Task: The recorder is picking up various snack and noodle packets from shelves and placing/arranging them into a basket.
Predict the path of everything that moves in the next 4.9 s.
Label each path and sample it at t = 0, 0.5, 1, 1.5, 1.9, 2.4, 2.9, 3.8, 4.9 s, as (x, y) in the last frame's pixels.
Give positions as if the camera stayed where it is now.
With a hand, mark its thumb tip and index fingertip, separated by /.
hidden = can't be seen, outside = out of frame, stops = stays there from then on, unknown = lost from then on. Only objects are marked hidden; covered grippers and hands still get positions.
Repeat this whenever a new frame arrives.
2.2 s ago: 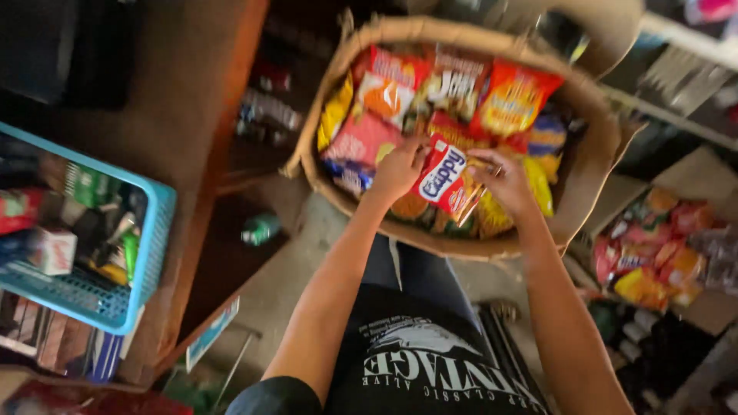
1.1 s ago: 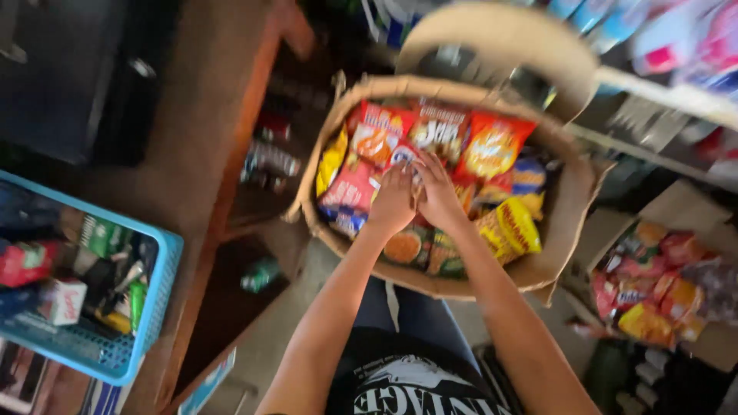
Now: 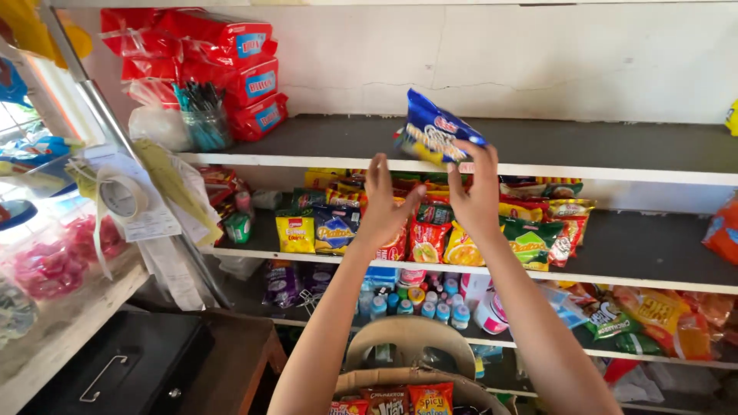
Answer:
blue Fish Crackers bag: (438, 131) (423, 278) (430, 385) (426, 391) outside stops
red Chippy snack bag: hidden hidden hidden hidden hidden (435, 107) (414, 119) (435, 201) (463, 387)
left hand: (422, 192)/(385, 155) (411, 287)/(399, 279) outside outside/(394, 397) (408, 412)/(390, 375) (424, 222)/(419, 176) (417, 195)/(405, 143) (417, 230)/(390, 187) outside/(424, 395)
right hand: (452, 165)/(459, 143) (424, 290)/(440, 259) (432, 402)/(434, 368) outside/(414, 391) (409, 404)/(403, 370) (435, 212)/(426, 186) (418, 144)/(414, 137) (460, 207)/(466, 181) (461, 387)/(461, 362)

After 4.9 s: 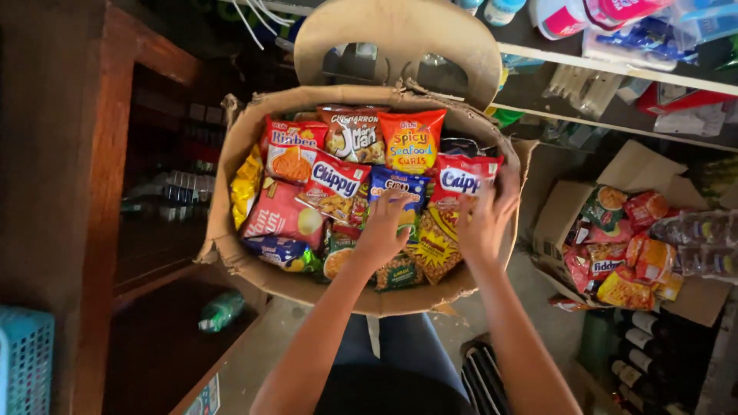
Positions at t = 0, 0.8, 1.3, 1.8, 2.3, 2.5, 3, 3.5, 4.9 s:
red Chippy snack bag: (465, 184) (460, 183) (457, 127) (457, 135) (463, 145) stops
left hand: (408, 230)/(411, 197) (413, 211)/(426, 156) (412, 210)/(419, 156) (410, 215)/(418, 160) (413, 211)/(424, 160) (424, 209)/(425, 165) (410, 85)/(404, 20) outside (368, 209)/(363, 191)
right hand: (466, 196)/(480, 169) (451, 212)/(444, 185) (464, 165)/(448, 142) (446, 166)/(439, 158) (461, 198)/(453, 166) (451, 201)/(441, 179) (430, 98)/(400, 56) outside (420, 185)/(421, 179)

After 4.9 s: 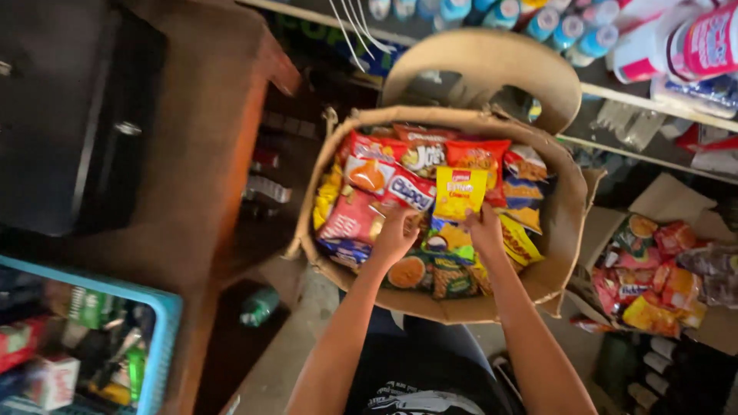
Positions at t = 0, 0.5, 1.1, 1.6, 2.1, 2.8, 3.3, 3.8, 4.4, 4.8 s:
small yellow snack packet: (459, 193) (461, 188) (443, 221) stops
dark blue Piattos bag: outside outside outside outside outside (455, 220) (501, 218) (494, 253) stops
left hand: (419, 229)/(415, 213) (426, 248)/(419, 218) (426, 94)/(410, 29) outside outside (433, 242)/(430, 223) (454, 263)/(460, 221) (456, 250)/(447, 205) outside outside
right hand: (466, 210)/(466, 205) (454, 232)/(446, 195) (442, 106)/(438, 55) (458, 80)/(457, 1) (463, 73)/(444, 18) (457, 232)/(476, 207) (476, 238)/(485, 210) (464, 235)/(475, 203) (503, 85)/outside (504, 100)/(544, 11)

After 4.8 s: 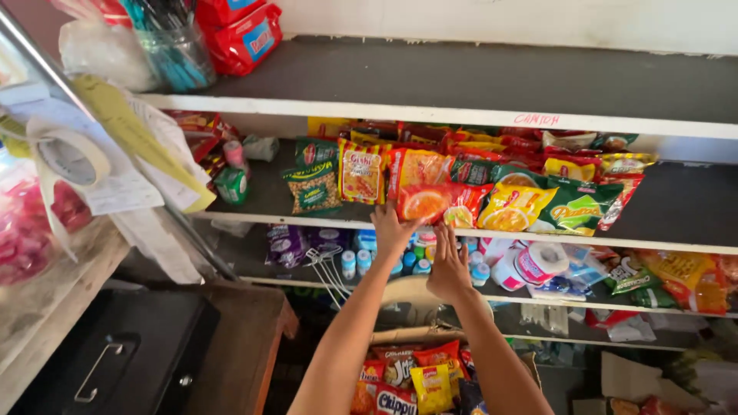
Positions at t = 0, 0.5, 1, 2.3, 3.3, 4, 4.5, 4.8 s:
red pancit canton noodle packet: (423, 204) (381, 312) (379, 390) hidden hidden hidden hidden hidden
bright red instant noodle packet: (464, 206) (464, 206) (464, 206) (464, 206) (430, 254) (400, 348) (393, 315) (392, 325)
left hand: (423, 218)/(394, 198) (381, 320)/(378, 309) (381, 397)/(367, 381) (436, 267)/(423, 243) (425, 255)/(405, 242) (389, 364)/(377, 353) (397, 381)/(396, 355) (408, 360)/(395, 332)
right hand: (437, 270)/(439, 227) (433, 270)/(445, 240) (388, 393)/(392, 373) (460, 263)/(460, 238) (485, 262)/(479, 253) (404, 349)/(415, 332) (398, 355)/(394, 326) (405, 340)/(395, 318)

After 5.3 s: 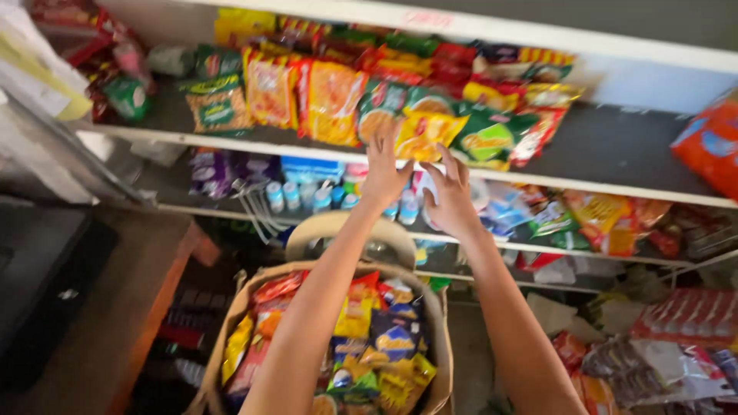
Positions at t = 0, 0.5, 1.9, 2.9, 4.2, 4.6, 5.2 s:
yellow pancit canton noodle packet: (427, 135) (432, 139) (305, 292) (281, 277) stops
green Piattos bag: (489, 138) (489, 138) (489, 138) (489, 138) (348, 305) (317, 300) (271, 300)
left hand: (412, 162)/(399, 119) (408, 128)/(409, 117) (299, 342)/(296, 315) (454, 184)/(439, 152) (342, 322)/(334, 321) (305, 335)/(301, 322) (287, 332)/(279, 301)
right hand: (428, 194)/(421, 166) (449, 184)/(466, 151) (306, 337)/(297, 308) (485, 205)/(493, 182) (360, 310)/(364, 298) (340, 308)/(352, 297) (297, 335)/(295, 316)

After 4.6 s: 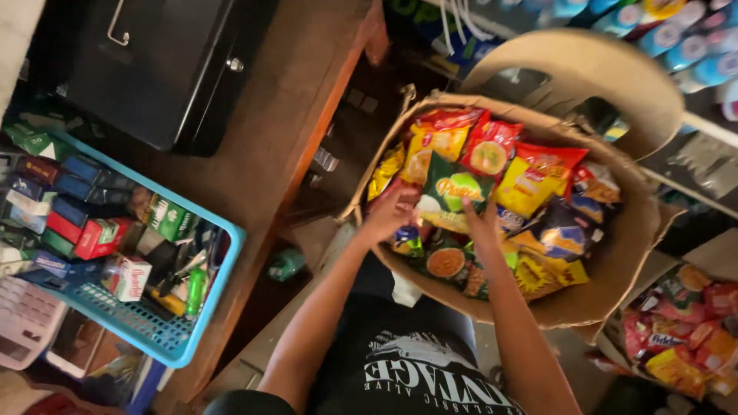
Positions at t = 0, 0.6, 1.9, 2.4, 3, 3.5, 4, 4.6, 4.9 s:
green Piattos bag: (457, 194) (410, 181) hidden hidden (389, 211) stops
yellow-orange noodle packet with red edge: hidden hidden outside outside (534, 185) (555, 211) (552, 242) stops
left hand: (417, 212)/(414, 193) (406, 209)/(410, 174) (604, 19)/outside (630, 41)/outside (506, 197)/(495, 182) (507, 252)/(528, 213) (594, 185)/(612, 142) (693, 91)/outside (646, 134)/(638, 80)
right hand: (464, 198)/(479, 189) (409, 208)/(412, 188) outside outside (538, 197)/(567, 173) (545, 228)/(558, 204) (627, 182)/(642, 158) outside outside

